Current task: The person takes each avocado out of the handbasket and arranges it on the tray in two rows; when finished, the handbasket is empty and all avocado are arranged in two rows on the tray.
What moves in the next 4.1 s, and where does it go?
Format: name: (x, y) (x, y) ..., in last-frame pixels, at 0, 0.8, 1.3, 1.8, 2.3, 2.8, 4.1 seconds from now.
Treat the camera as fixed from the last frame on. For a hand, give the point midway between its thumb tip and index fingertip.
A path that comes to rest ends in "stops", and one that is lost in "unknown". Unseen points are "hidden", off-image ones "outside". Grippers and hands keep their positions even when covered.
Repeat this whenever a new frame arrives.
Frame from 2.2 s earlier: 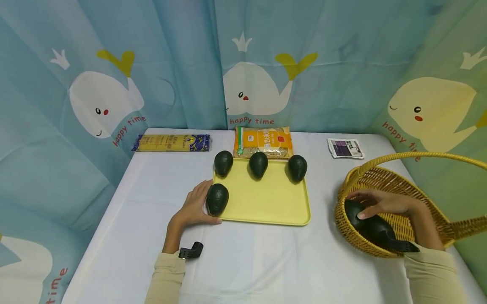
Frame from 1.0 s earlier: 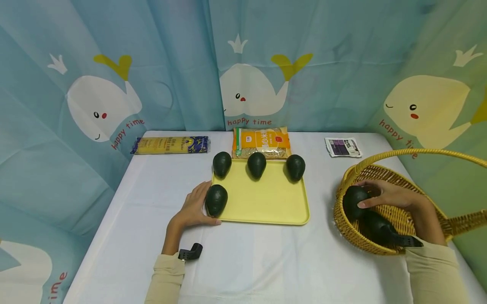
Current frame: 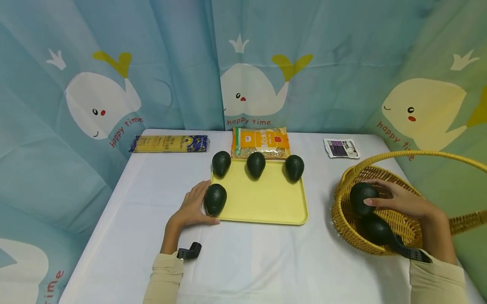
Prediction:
dark green avocado: (363, 198) (356, 207) (337, 212) (311, 207) (287, 201) (269, 202) (257, 204)
right hand: (373, 192) (366, 198) (347, 205) (319, 200) (294, 195) (277, 197) (266, 197)

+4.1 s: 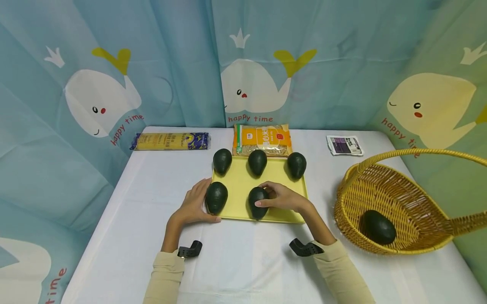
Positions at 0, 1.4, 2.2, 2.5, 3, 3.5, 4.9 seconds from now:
right hand: (267, 196) (265, 194) (265, 193) (265, 193) (266, 193) (268, 192) (284, 187)

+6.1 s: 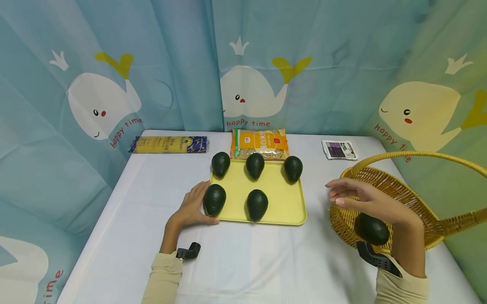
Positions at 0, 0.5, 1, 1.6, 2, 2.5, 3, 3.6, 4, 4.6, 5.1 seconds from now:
right hand: (342, 195) (368, 201) (376, 205) (384, 209) (383, 211) (381, 213) (380, 218) (376, 216) (378, 219) (383, 218) (374, 217)

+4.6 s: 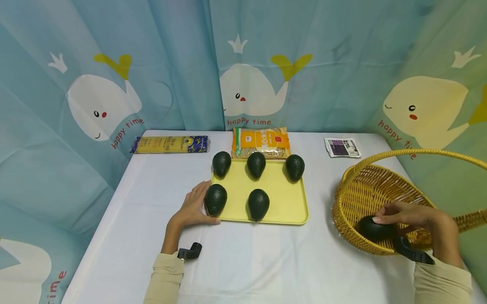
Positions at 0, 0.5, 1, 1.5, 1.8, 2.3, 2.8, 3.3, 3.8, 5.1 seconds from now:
dark green avocado: (377, 229) (376, 230) (376, 232) (377, 227) (364, 225) (359, 221) (357, 220) (357, 211) (366, 203) (356, 205)
right hand: (388, 217) (378, 216) (379, 223) (382, 215) (384, 213) (370, 214) (360, 217) (364, 206) (368, 193) (361, 198)

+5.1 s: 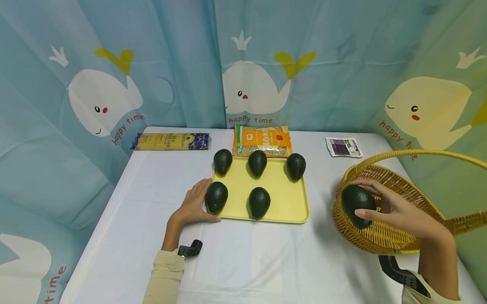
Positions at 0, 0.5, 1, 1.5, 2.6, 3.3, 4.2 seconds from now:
dark green avocado: (358, 205) (326, 204) (309, 201) (303, 204) stops
right hand: (363, 198) (333, 197) (314, 194) (306, 198) stops

